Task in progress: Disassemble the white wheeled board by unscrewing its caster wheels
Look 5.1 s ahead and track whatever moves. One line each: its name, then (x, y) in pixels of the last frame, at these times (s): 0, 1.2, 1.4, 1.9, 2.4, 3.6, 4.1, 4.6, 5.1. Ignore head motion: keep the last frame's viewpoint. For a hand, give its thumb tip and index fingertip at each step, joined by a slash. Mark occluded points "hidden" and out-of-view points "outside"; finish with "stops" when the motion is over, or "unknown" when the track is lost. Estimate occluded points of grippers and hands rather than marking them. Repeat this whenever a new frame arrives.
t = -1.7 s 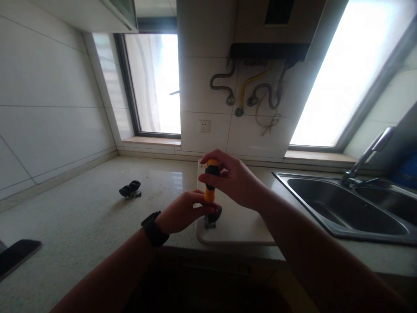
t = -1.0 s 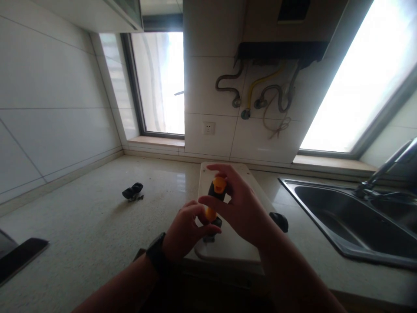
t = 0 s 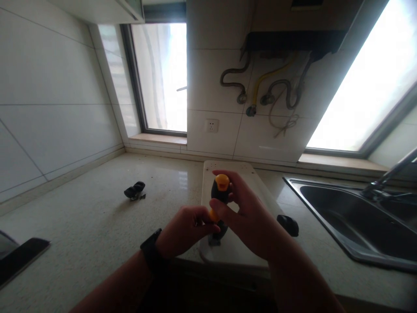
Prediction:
orange and black screwdriver: (217, 202) (218, 205) (215, 203) (220, 203) (221, 207) (232, 211) (262, 204) (268, 211) (278, 219)
small metal screw: hidden hidden hidden hidden hidden hidden (207, 220) (169, 190) (142, 197)
left hand: (218, 229)/(212, 228) (220, 232)/(213, 229) (222, 231)/(211, 227) (217, 229)/(218, 229) (222, 233)/(213, 228) (222, 232)/(214, 228) (208, 214)/(209, 235) (169, 190)/(166, 196) (142, 197)/(138, 200)
right hand: (213, 203)/(212, 176) (214, 204)/(212, 172) (212, 206)/(215, 177) (224, 202)/(219, 172) (211, 212)/(215, 181) (235, 206)/(236, 181) (289, 190)/(286, 185) (296, 197)/(291, 195) (310, 207)/(305, 202)

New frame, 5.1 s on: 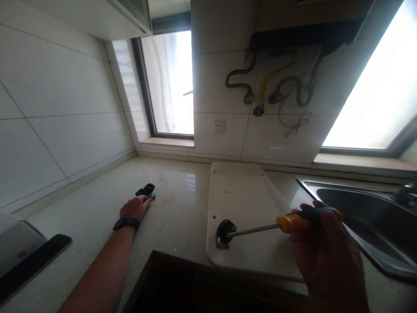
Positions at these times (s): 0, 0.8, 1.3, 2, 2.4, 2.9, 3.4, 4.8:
orange and black screwdriver: (290, 223) (284, 235) (273, 230) (254, 223) (241, 219) (240, 223) (243, 222) (234, 211)
left hand: (152, 199)/(148, 201) (170, 197)/(171, 195) (203, 224)/(206, 211) (204, 222)/(205, 211) (202, 219)/(204, 210) (213, 238)/(226, 220) (211, 238)/(217, 224) (237, 232)/(237, 234)
right hand: (326, 211)/(321, 206) (311, 223)/(320, 213) (292, 222)/(313, 209) (264, 219)/(275, 196) (234, 209)/(253, 203) (237, 214)/(254, 208) (236, 217)/(255, 204) (230, 206)/(227, 184)

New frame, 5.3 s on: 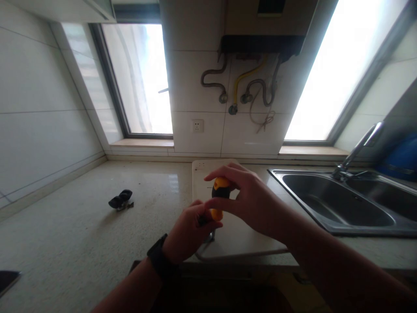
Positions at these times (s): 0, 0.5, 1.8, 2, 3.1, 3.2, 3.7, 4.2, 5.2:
orange and black screwdriver: (218, 202) (218, 199) (215, 201) (215, 199) (217, 201) (218, 201) (219, 201) (215, 200) (208, 203)
left hand: (221, 222)/(213, 223) (222, 221)/(211, 221) (220, 224)/(218, 222) (221, 224)/(214, 224) (217, 219)/(225, 224) (218, 221)/(221, 224) (221, 223)/(209, 225) (218, 222)/(224, 222) (223, 226)/(211, 218)
right hand: (207, 201)/(206, 181) (214, 201)/(206, 179) (219, 193)/(206, 171) (213, 195)/(204, 173) (224, 202)/(212, 181) (220, 202)/(206, 179) (207, 201)/(214, 177) (220, 201)/(207, 171) (209, 208)/(211, 180)

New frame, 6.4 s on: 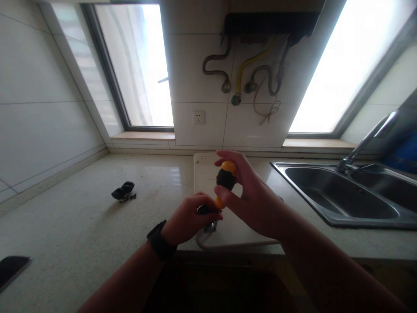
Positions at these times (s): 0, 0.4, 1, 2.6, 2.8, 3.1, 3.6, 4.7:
orange and black screwdriver: (222, 190) (226, 191) (268, 191) hidden hidden hidden (263, 219) hidden
small metal screw: hidden hidden (215, 223) (130, 198) (131, 196) hidden hidden hidden
left hand: (223, 217)/(220, 211) (227, 220)/(218, 212) (219, 211)/(221, 215) (131, 197)/(128, 198) (131, 196)/(130, 197) (126, 192)/(130, 192) (174, 203)/(177, 197) (194, 214)/(194, 195)
right hand: (218, 188)/(217, 156) (219, 189)/(220, 164) (282, 168)/(287, 163) unknown

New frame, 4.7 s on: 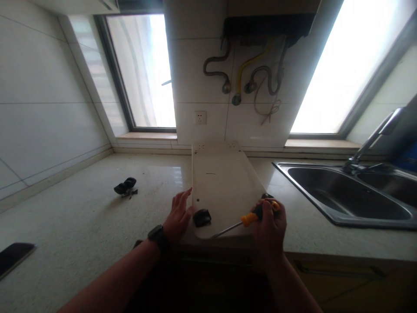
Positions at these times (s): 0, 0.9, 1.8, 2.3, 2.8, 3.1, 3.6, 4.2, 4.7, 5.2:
orange and black screwdriver: hidden (248, 219) (248, 221) (247, 214) (208, 176) (192, 170) (195, 167) (197, 170) stops
black caster wheel: (202, 217) (208, 219) (203, 216) (201, 214) (192, 204) (186, 197) (189, 194) (189, 194) (193, 194) (193, 194)
left hand: (192, 207)/(193, 189) (211, 234)/(213, 210) (199, 228)/(211, 209) (202, 222)/(206, 209) (190, 212)/(194, 198) (186, 203)/(187, 192) (189, 202)/(189, 189) (189, 203)/(189, 189) (195, 191)/(197, 180) (199, 183)/(201, 183)

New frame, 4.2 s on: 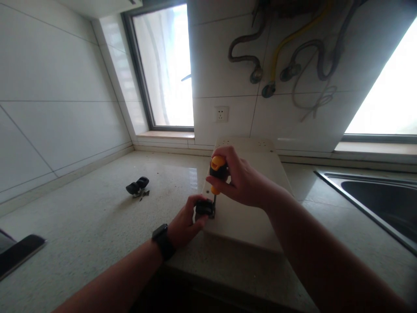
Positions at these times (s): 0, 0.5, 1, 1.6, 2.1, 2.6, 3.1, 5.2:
left hand: (204, 218)/(205, 200) (213, 205)/(216, 190) (218, 196)/(222, 195) (226, 200)/(218, 180) (224, 194)/(220, 185) (219, 195)/(222, 192) (223, 193)/(219, 176) (217, 197)/(216, 200)
right hand: (207, 181)/(213, 161) (207, 188)/(215, 169) (211, 188)/(214, 169) (207, 188)/(202, 167) (209, 191)/(199, 169) (218, 182)/(200, 167) (207, 183)/(199, 168) (212, 178)/(200, 152)

